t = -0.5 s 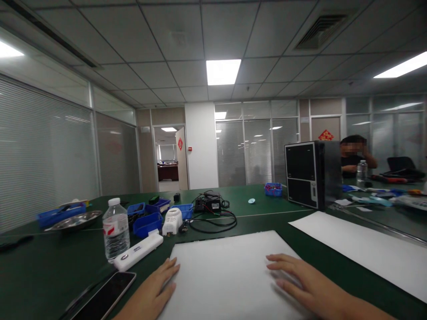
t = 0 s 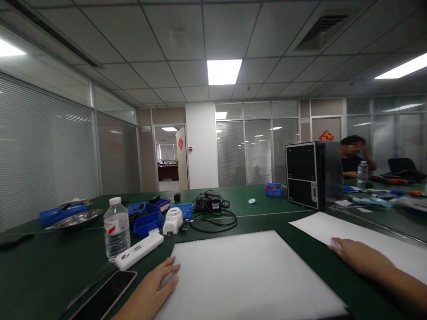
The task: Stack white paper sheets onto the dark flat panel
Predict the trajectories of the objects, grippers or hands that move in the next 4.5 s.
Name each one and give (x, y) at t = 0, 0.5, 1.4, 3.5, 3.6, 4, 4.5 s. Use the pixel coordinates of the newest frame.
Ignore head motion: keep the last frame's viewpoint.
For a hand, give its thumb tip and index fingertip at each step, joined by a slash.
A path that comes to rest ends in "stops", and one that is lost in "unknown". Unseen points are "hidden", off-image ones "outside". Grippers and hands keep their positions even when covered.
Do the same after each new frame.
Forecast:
opaque white paper sheet: (364, 244) (305, 255) (245, 272) (241, 255) (240, 262) (241, 267) (245, 259)
dark flat panel: hidden hidden hidden (251, 277) (250, 284) (253, 287) (253, 287)
left hand: (176, 279)/(180, 267) (177, 279)/(181, 264) (177, 279)/(180, 263) (177, 277)/(184, 262) (175, 280)/(186, 266) (175, 288)/(192, 277) (171, 281)/(185, 255)
right hand: (336, 245)/(336, 245) (289, 275)/(281, 277) outside/(259, 289) (314, 239)/(307, 242) unknown

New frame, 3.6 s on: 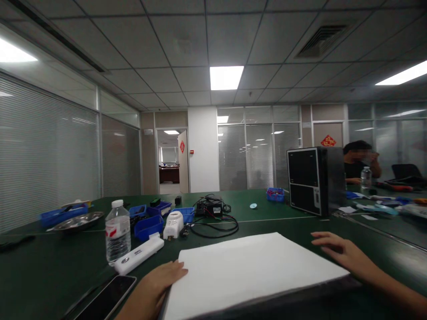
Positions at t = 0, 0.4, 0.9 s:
left hand: (177, 287)/(187, 273) (177, 295)/(193, 284) (173, 288)/(187, 261)

